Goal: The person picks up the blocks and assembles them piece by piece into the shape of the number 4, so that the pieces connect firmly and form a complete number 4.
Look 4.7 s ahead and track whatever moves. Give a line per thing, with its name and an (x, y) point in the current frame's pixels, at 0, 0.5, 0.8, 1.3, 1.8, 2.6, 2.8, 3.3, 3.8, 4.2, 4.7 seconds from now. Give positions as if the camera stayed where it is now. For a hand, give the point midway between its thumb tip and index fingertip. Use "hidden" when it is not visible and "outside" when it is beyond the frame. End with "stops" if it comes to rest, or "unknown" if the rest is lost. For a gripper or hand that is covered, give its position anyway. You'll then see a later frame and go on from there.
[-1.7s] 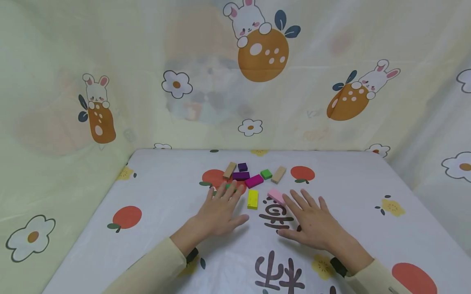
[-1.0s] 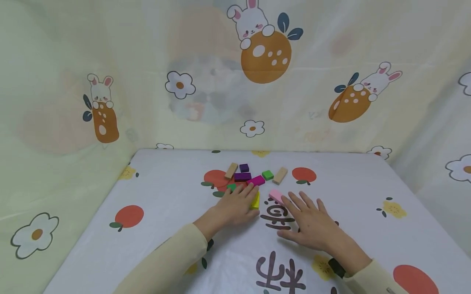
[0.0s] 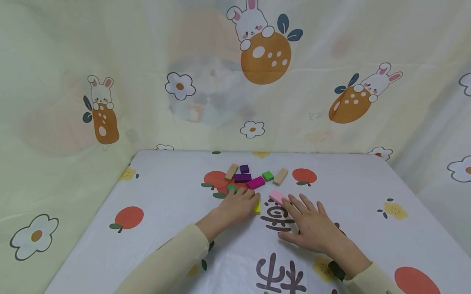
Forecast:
yellow rectangular block: (258, 207) (261, 223) (262, 234) (264, 243) (265, 243) (266, 244) (265, 243) (265, 242) (265, 242) (265, 244) (266, 247)
light pink rectangular block: (277, 197) (277, 197) (277, 197) (277, 197) hidden hidden hidden (270, 206) (264, 214) stops
left hand: (265, 202) (269, 218) (270, 229) (271, 237) (271, 237) (272, 243) stops

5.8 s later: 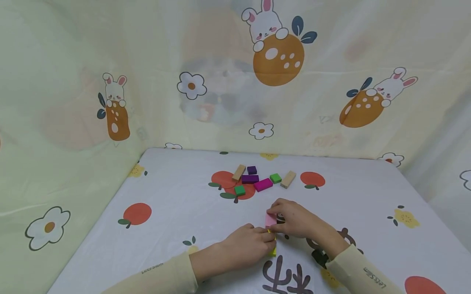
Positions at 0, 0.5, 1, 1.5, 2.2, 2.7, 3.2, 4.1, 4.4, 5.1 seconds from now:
left hand: (277, 247) (277, 246) (277, 247) (277, 246) (277, 233) stops
right hand: (274, 219) (276, 220) (278, 218) (276, 218) (276, 216) (280, 199) (280, 179) stops

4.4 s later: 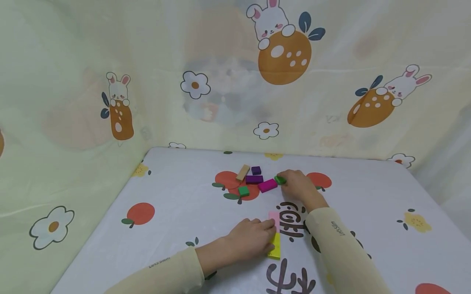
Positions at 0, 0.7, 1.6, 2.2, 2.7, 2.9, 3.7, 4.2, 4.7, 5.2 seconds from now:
small green block: (280, 180) (281, 181) (276, 187) (274, 199) (274, 205) stops
right hand: (287, 180) (288, 180) (282, 186) (279, 200) (281, 204) stops

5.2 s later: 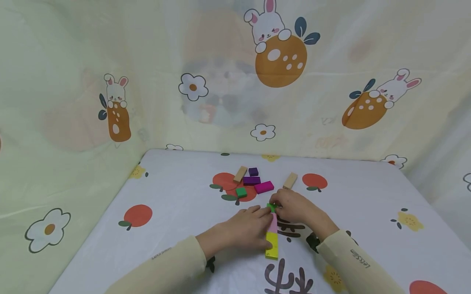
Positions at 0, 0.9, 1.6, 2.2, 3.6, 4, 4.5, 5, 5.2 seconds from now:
magenta rectangular block: (264, 187) (264, 187) (264, 187) (264, 189) (270, 192) (274, 195) (278, 198) (282, 202) (284, 204)
right hand: (279, 206) (273, 190) (270, 186) (270, 189) (275, 192) (279, 195) (283, 198) (288, 202) (290, 203)

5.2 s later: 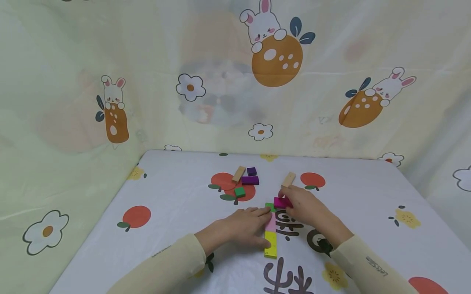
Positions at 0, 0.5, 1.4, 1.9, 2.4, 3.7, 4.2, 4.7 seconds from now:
right hand: (288, 201) (290, 206) (288, 208) (287, 209) (286, 208) (276, 229) stops

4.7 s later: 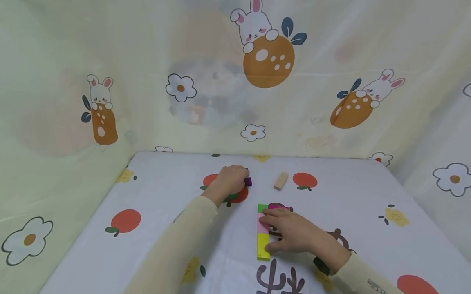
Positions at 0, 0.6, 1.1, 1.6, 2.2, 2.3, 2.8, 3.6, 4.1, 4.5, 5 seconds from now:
long dark purple block: (247, 181) (247, 182) (248, 182) (251, 180) (251, 182) (251, 184) (250, 188) (249, 197) (249, 200) (249, 204) (252, 208)
left hand: (252, 180) (250, 182) (251, 182) (255, 180) (256, 182) (256, 183) (254, 188) (254, 194) (253, 196) (255, 199) (257, 203)

